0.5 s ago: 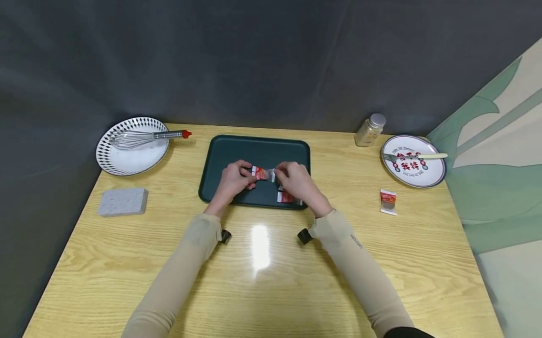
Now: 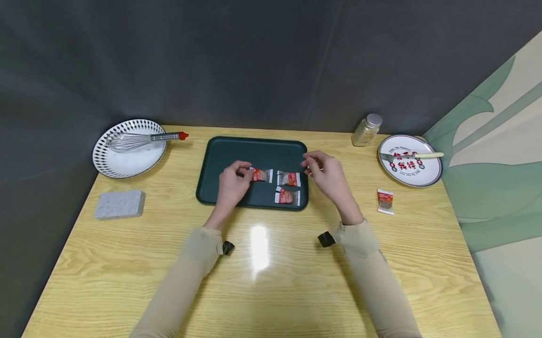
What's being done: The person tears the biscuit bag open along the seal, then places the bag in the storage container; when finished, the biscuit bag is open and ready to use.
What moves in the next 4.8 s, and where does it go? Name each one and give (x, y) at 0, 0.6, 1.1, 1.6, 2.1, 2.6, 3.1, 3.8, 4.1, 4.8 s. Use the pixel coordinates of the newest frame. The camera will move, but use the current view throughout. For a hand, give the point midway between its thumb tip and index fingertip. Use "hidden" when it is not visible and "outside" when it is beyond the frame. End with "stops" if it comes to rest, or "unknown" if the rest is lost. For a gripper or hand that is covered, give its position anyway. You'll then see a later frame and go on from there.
red and clear biscuit packet: (385, 201) (385, 201) (386, 202) (379, 199) (340, 191) (308, 193) (298, 190) (294, 201) stops
left hand: (260, 168) (345, 192) (380, 201) (382, 198) (333, 181) (312, 183) (305, 180) (302, 188) stops
right hand: (312, 157) (402, 182) (405, 194) (392, 193) (356, 188) (321, 200) (312, 199) (307, 189) stops

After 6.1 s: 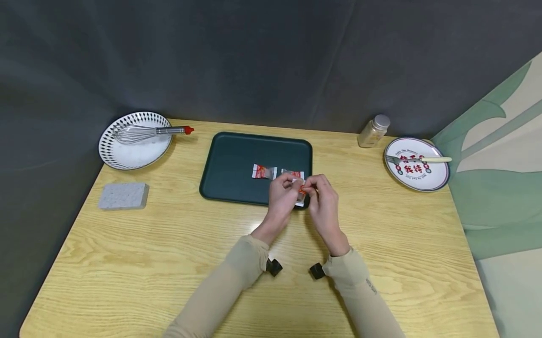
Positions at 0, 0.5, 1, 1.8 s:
red and clear biscuit packet: (301, 193) (300, 191) (282, 183) (270, 193)
left hand: (309, 182) (308, 181) (291, 170) (268, 180)
right hand: (310, 186) (310, 187) (299, 195) (276, 178)

